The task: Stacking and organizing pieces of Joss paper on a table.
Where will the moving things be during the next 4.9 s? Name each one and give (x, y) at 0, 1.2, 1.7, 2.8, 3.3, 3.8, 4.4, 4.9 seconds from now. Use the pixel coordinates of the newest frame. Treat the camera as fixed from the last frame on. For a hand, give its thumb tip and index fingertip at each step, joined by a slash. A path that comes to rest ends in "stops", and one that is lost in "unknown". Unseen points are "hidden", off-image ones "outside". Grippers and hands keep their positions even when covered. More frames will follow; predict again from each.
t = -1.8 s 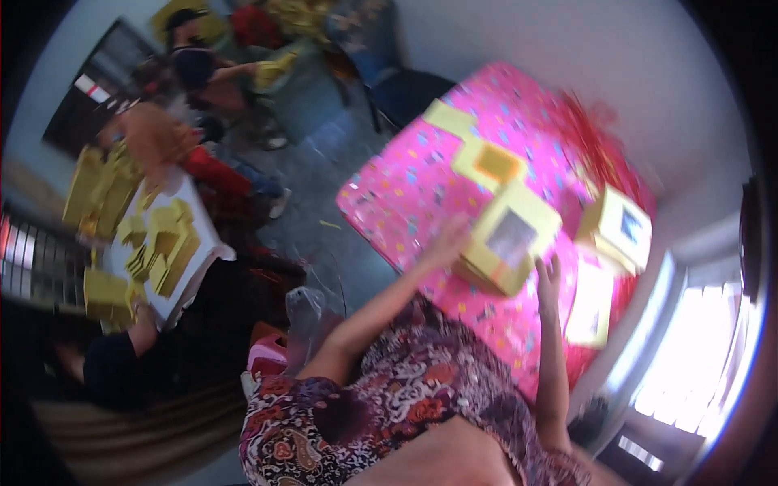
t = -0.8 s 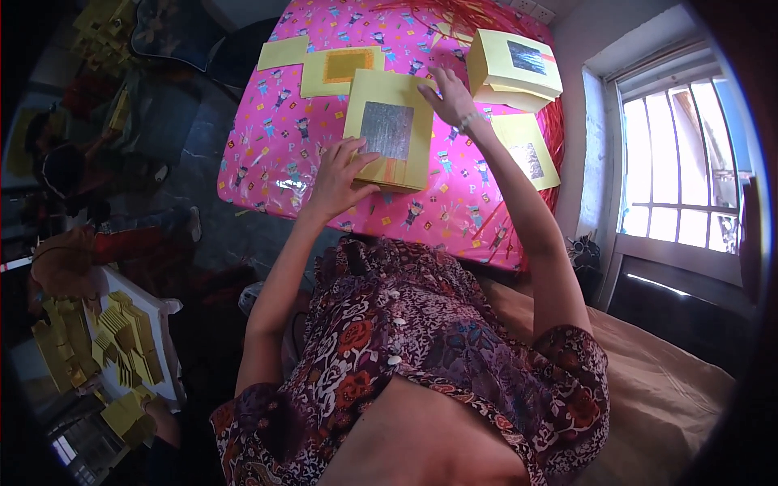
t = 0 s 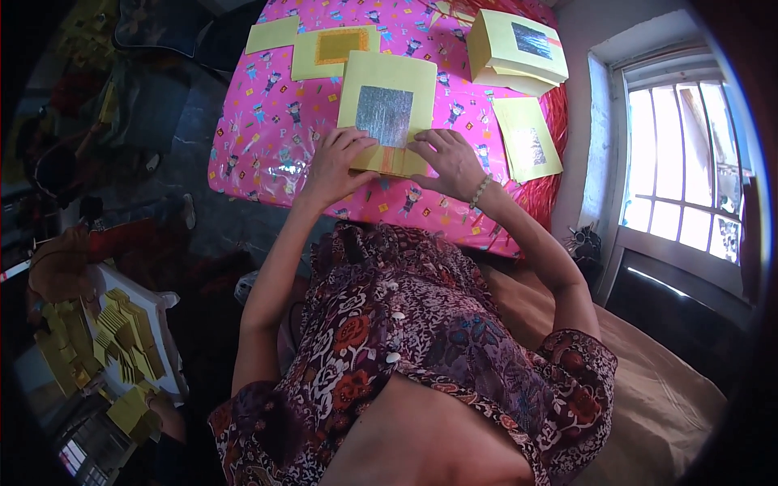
thin bunch of yellow joss paper sheets: (385, 117) (382, 112) (382, 113) (385, 104) (381, 92) (384, 90) stops
left hand: (373, 174)/(374, 141) (367, 167)/(369, 138) (368, 167)/(369, 139) (368, 148)/(368, 133) (346, 117)/(345, 100) (354, 106)/(342, 99) (355, 107)/(345, 103) (355, 108)/(339, 95)
right hand: (417, 176)/(413, 146) (412, 170)/(414, 147) (414, 165)/(410, 148) (422, 154)/(418, 128) (425, 110)/(433, 109) (424, 107)/(429, 114) stops

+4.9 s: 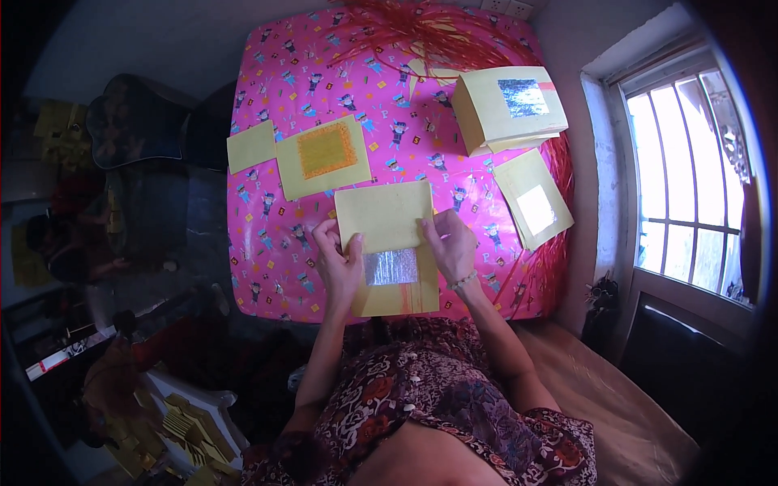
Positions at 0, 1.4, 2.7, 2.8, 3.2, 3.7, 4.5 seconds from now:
thin bunch of yellow joss paper sheets: (385, 216) (391, 203) (398, 216) (395, 217) (420, 211) (472, 238) (480, 288)
left hand: (357, 235)/(338, 225) (390, 231)/(370, 221) (356, 238)/(336, 236) (357, 235)/(338, 230) (375, 241)/(353, 226) (355, 296)/(349, 286) (375, 311)/(368, 290)
right hand: (425, 221)/(437, 228) (407, 233)/(418, 232) (416, 247)/(423, 237) (413, 247)/(421, 238) (456, 220)/(457, 203) (492, 244)/(490, 243) (425, 307)/(425, 289)

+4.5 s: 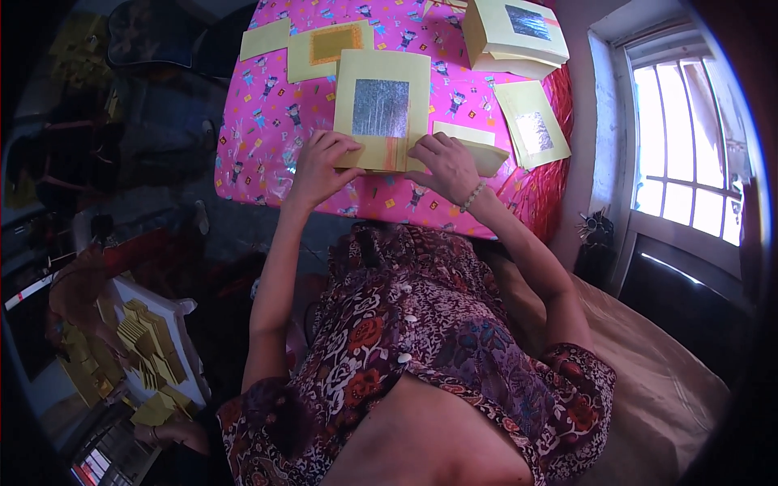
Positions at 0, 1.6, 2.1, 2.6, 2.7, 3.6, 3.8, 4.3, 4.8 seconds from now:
thin bunch of yellow joss paper sheets: (382, 109) (379, 109) (377, 88) (382, 92) (381, 93) (382, 91) stops
left hand: (359, 171)/(356, 144) (344, 156)/(346, 136) (348, 107)/(338, 98) (351, 99)/(335, 92) (350, 97)/(334, 92) (351, 93)/(340, 93) (361, 98)/(345, 93) (377, 112)/(353, 96) (366, 115)/(349, 105)
right hand: (412, 173)/(414, 152) (412, 151)/(421, 151) (412, 113)/(419, 98) (411, 111)/(429, 117) (410, 109)/(429, 118) (409, 108)/(428, 115) (409, 106)/(427, 111) (392, 117)/(405, 111) (394, 118)/(408, 114)

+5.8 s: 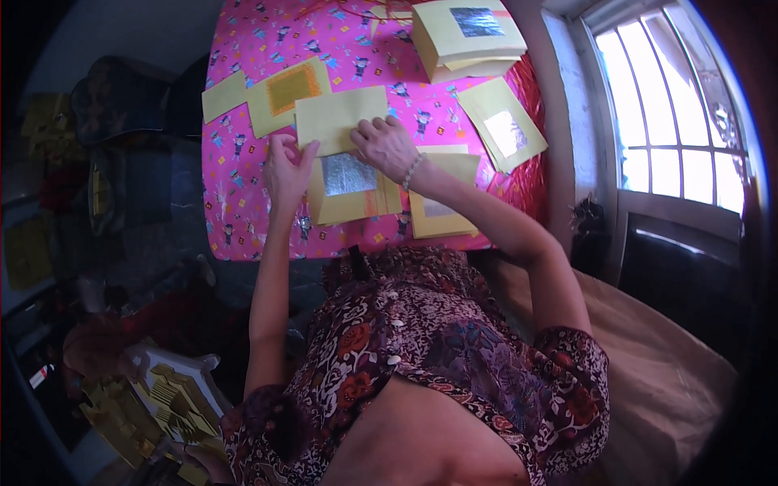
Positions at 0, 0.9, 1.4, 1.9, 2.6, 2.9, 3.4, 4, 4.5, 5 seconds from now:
thin bunch of yellow joss paper sheets: (445, 194) (445, 194) (431, 185) (435, 165) hidden hidden hidden hidden hidden hidden
thin bunch of yellow joss paper sheets: (342, 120) (414, 102) (511, 170) (521, 183) (430, 162) (431, 163) (430, 163) (430, 158) (431, 156) (438, 154)
left hand: (316, 144)/(290, 142) (387, 136)/(349, 102) (407, 216)/(395, 219) (406, 188)/(420, 192) (415, 171)/(407, 167) (416, 179)/(395, 161) (419, 181)/(395, 160) (419, 178)/(405, 153) (424, 175)/(427, 159) (435, 187)/(439, 166)
right hand: (355, 154)/(361, 141) (450, 112)/(454, 99) (532, 187)/(533, 177) (539, 198)/(536, 186) (448, 163)/(453, 157) (452, 164)/(461, 161) (451, 168)/(464, 156) (451, 160)/(465, 146) (455, 160)/(468, 141) (461, 158)/(466, 144)

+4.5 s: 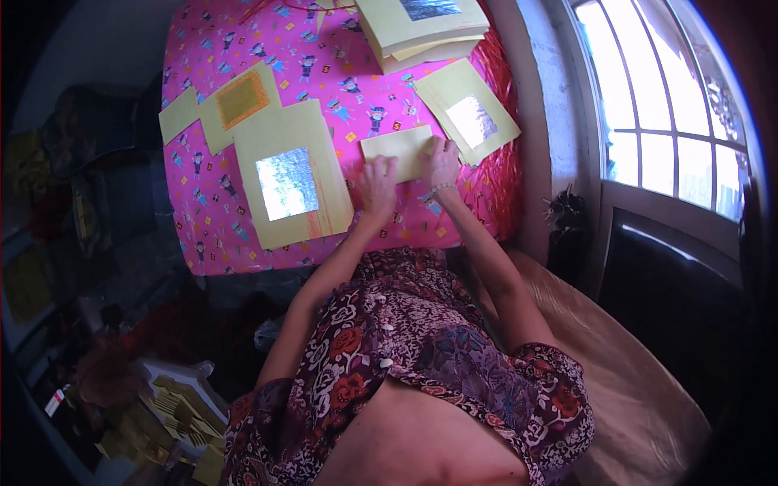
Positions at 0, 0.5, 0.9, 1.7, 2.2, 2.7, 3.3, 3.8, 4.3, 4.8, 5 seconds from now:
thin bunch of yellow joss paper sheets: hidden hidden hidden (293, 173) (291, 173) (291, 174) (288, 171) (286, 171) (290, 141) stops
left hand: (390, 175)/(392, 158) (401, 188)/(403, 166) (400, 223)/(406, 200) (305, 234)/(295, 213) (301, 228)/(292, 214) (300, 227)/(293, 216) (272, 221)/(271, 196) (256, 186)/(254, 179) (258, 158)/(249, 158) stops
right hand: (423, 156)/(436, 135) (429, 154)/(433, 138) (415, 156)/(413, 146) (340, 214)/(346, 205) (339, 216)/(344, 205) (336, 224)/(342, 206) (331, 206)/(342, 196) (331, 215)/(323, 179) (324, 153)/(343, 152) stops

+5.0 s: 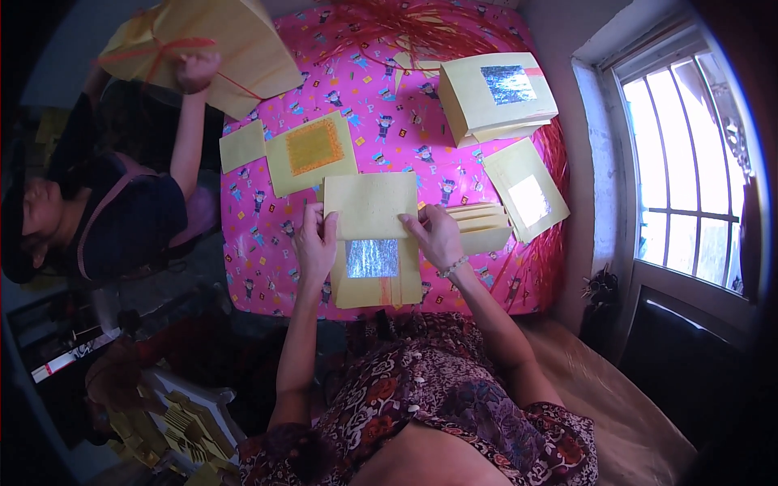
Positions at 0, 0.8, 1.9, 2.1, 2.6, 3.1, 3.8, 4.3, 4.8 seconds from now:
thin bunch of yellow joss paper sheets: (480, 227) (480, 227) (480, 227) (480, 227) (480, 227) (480, 227) (458, 223) hidden hidden
thin bunch of yellow joss paper sheets: (370, 205) (373, 200) (370, 201) (370, 200) (367, 199) (367, 188) (521, 249) (463, 219) (458, 221)
left hand: (333, 214)/(324, 209) (362, 218)/(343, 211) (365, 224)/(346, 215) (365, 223)/(345, 214) (333, 218)/(317, 212) (330, 210)/(308, 201) (458, 275)/(461, 255) (451, 260)/(443, 240) (441, 240)/(424, 223)
right hand: (404, 218)/(421, 225) (405, 212)/(424, 218) (394, 230)/(402, 226) (401, 226)/(410, 222) (398, 234)/(401, 218) (403, 219)/(423, 182) (546, 259)/(542, 243) (488, 223)/(492, 215) (485, 227)/(491, 219)

